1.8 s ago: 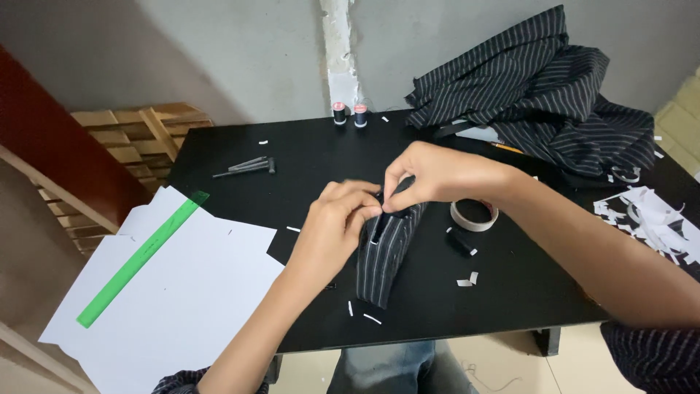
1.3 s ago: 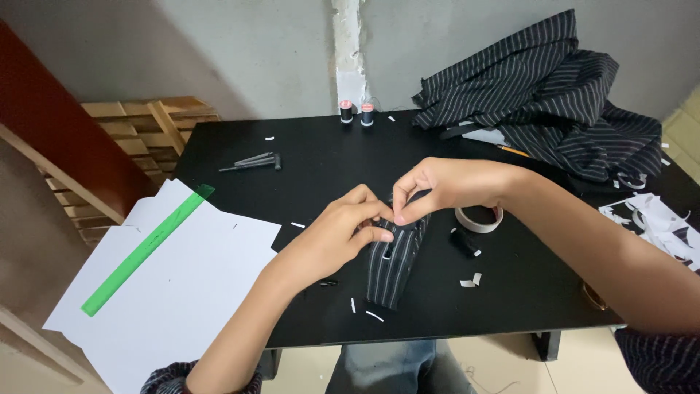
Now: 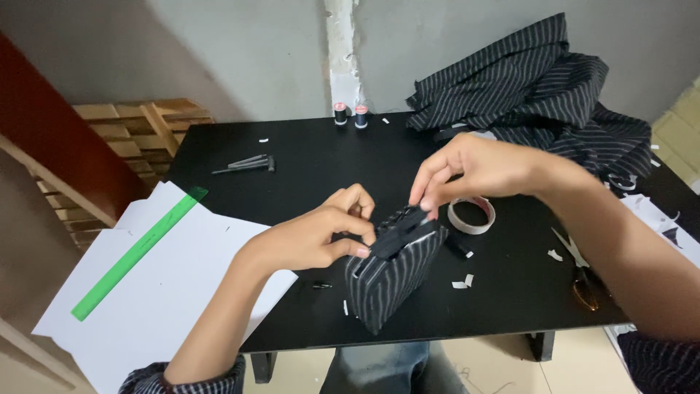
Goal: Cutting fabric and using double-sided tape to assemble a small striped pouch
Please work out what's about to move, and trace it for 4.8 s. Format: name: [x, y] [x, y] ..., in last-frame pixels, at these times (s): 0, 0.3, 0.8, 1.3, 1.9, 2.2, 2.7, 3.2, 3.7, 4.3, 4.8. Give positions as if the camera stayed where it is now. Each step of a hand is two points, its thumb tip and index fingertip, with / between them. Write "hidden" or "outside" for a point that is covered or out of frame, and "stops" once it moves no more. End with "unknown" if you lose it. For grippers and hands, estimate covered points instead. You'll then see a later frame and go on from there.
black zipper strip: [398, 232] [395, 239] [400, 234] [400, 227] [401, 226] [397, 224] [401, 241] [395, 206] [395, 206] [392, 212] [403, 218]
left hand: [373, 254]/[363, 258] [374, 253]/[364, 259] [374, 258]/[366, 261] [369, 249]/[367, 256] [360, 249]/[359, 258] [356, 240]/[352, 248] [348, 240]/[350, 247] [353, 244]/[355, 244] [358, 257]/[361, 245] [365, 259]/[374, 255] [371, 257]/[370, 262]
right hand: [425, 208]/[416, 209] [402, 227]/[399, 237] [406, 212]/[402, 221] [420, 203]/[410, 209] [442, 210]/[432, 215] [437, 214]/[425, 215] [448, 238]/[438, 240] [416, 175]/[406, 178] [401, 162]/[396, 173] [397, 172]/[399, 183] [422, 169]/[418, 185]

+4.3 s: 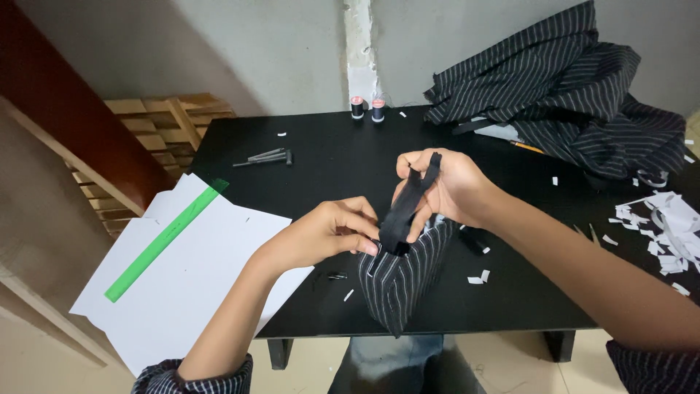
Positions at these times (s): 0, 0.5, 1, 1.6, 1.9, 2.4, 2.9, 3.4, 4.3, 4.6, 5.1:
small black pinstriped pouch: [402, 274] [407, 271] [408, 266] [406, 236] [411, 237] [410, 235] [409, 235] [406, 237] [407, 240] [409, 242] [417, 262]
black zipper strip: [407, 206] [418, 211] [423, 214] [412, 198] [416, 203] [411, 202] [411, 201] [414, 204] [416, 208] [410, 206] [403, 228]
left hand: [379, 251]/[388, 247] [385, 249]/[384, 254] [391, 242]/[373, 253] [404, 223]/[401, 229] [409, 228]/[406, 231] [407, 230]/[402, 231] [404, 230]/[397, 233] [411, 242]/[400, 247] [414, 246]/[405, 255] [420, 252]/[412, 256] [373, 264]/[360, 274]
right hand: [412, 166]/[414, 177] [437, 163]/[433, 179] [425, 228]/[411, 157] [436, 239]/[424, 204] [428, 247]/[441, 241] [416, 243]/[446, 253] [428, 237]/[429, 252] [420, 242]/[433, 252] [417, 245]/[421, 253] [416, 242]/[417, 238] [440, 190]/[424, 201]

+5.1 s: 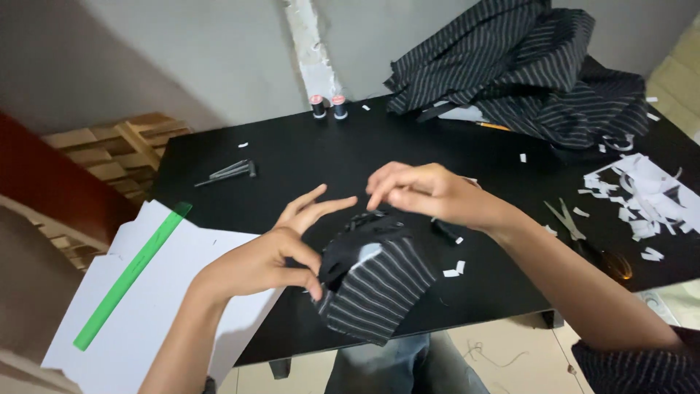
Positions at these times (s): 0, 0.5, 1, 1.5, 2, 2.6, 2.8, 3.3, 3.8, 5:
small black pinstriped pouch: [374, 279] [371, 280] [366, 295] [369, 296] [370, 289] [377, 282] [379, 278] [380, 270] [381, 273] [398, 244]
black zipper strip: [355, 245] [343, 248] [331, 277] [345, 271] [352, 255] [363, 242] [368, 239] [374, 230] [386, 200] [391, 214]
left hand: [327, 289]/[315, 301] [318, 292]/[312, 306] [301, 290]/[296, 307] [308, 293]/[300, 313] [316, 299]/[296, 309] [333, 307]/[326, 311] [341, 301]/[331, 307] [355, 294]/[349, 296] [359, 296]/[344, 293] [406, 240]/[388, 252]
right hand: [389, 199]/[376, 212] [390, 220]/[397, 227] [395, 226]/[385, 249] [383, 259]/[399, 268] [391, 229]/[391, 242] [394, 198]/[398, 222] [398, 190]/[400, 222] [385, 194]/[388, 202] [398, 152]/[401, 163] [405, 260]/[411, 252]

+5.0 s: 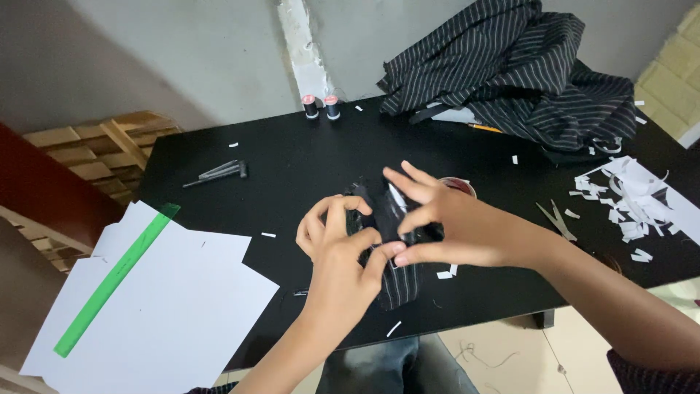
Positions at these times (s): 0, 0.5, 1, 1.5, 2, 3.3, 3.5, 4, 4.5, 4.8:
left hand: [400, 243]/[382, 255] [402, 295]/[386, 254] [396, 283]/[372, 269] [400, 282]/[383, 267] [398, 274]/[386, 267] [400, 274]/[383, 277] [401, 274]/[383, 281] [389, 262]/[381, 270] [390, 257]/[381, 270] [394, 265]/[380, 273]
right hand: [399, 264]/[405, 256] [382, 234]/[401, 249] [387, 233]/[391, 249] [405, 268]/[419, 264] [405, 248]/[407, 264] [402, 248]/[408, 231] [404, 256]/[418, 256] [403, 258]/[421, 262] stops

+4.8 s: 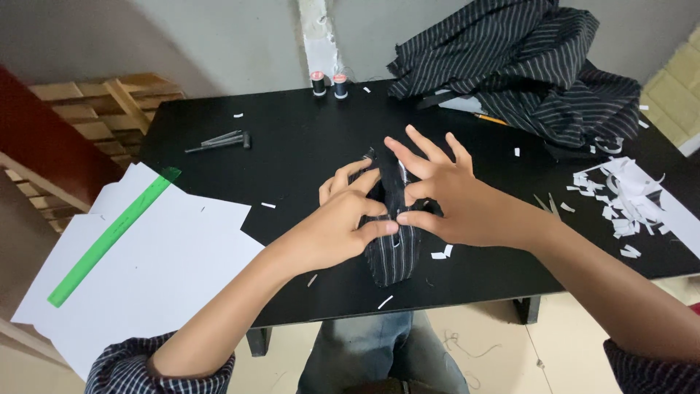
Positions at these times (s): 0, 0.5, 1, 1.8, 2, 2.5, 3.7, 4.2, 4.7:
small black pinstriped pouch: [392, 222] [387, 221] [389, 221] [360, 201] [360, 195] [353, 190] [340, 192] [343, 189] [349, 182]
black zipper strip: [392, 184] [383, 183] [383, 182] [342, 183] [341, 175] [336, 158] [330, 163] [325, 156] [338, 149]
threaded sewing needle: hidden hidden hidden hidden hidden [450, 150] hidden hidden [427, 120]
left hand: [396, 230]/[381, 240] [398, 257]/[379, 240] [404, 245]/[403, 224] [402, 194]/[389, 212] [399, 186]/[383, 202] [375, 187]/[360, 193] [356, 195]/[345, 206] [345, 165]/[341, 178] [326, 148]/[328, 159]
right hand: [401, 223]/[425, 228] [407, 222]/[418, 228] [407, 215]/[429, 222] [469, 239]/[462, 219] [547, 243]/[536, 229] [537, 224]/[535, 220] [424, 111]/[424, 115] [436, 109]/[449, 116] [430, 117]/[426, 123]

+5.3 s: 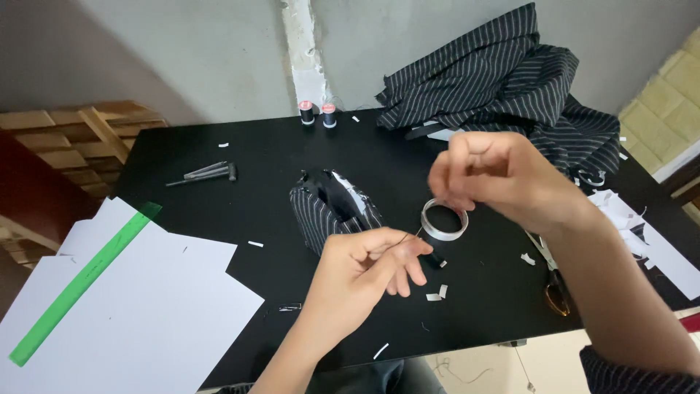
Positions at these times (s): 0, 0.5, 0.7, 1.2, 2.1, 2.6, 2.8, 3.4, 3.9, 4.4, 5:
scissors with amber handles: [552, 273] [552, 273] [552, 273] [552, 273] [552, 273] [560, 278] [609, 318] [540, 315] [559, 263] [678, 267] [678, 267]
threaded sewing needle: [417, 232] [318, 254] [307, 263] [338, 282] [362, 282] [401, 241] [449, 230] [557, 256] [500, 243] [519, 271] [509, 274]
left hand: [411, 241]/[434, 253] [309, 267]/[326, 277] [290, 271]/[297, 289] [323, 284]/[319, 314] [351, 276]/[338, 309] [388, 240]/[368, 271] [439, 229]/[433, 257] [540, 253]/[527, 274] [491, 243]/[483, 266] [514, 271]/[503, 296] [498, 275]/[489, 301]
right hand: [446, 190]/[462, 196] [583, 162]/[592, 142] [574, 183]/[573, 163] [544, 222]/[541, 236] [581, 255]/[579, 261] [567, 298]/[572, 305] [618, 342]/[555, 317] [565, 332]/[520, 365] [552, 277]/[561, 278] [527, 275]/[523, 267] [547, 293]/[543, 262]

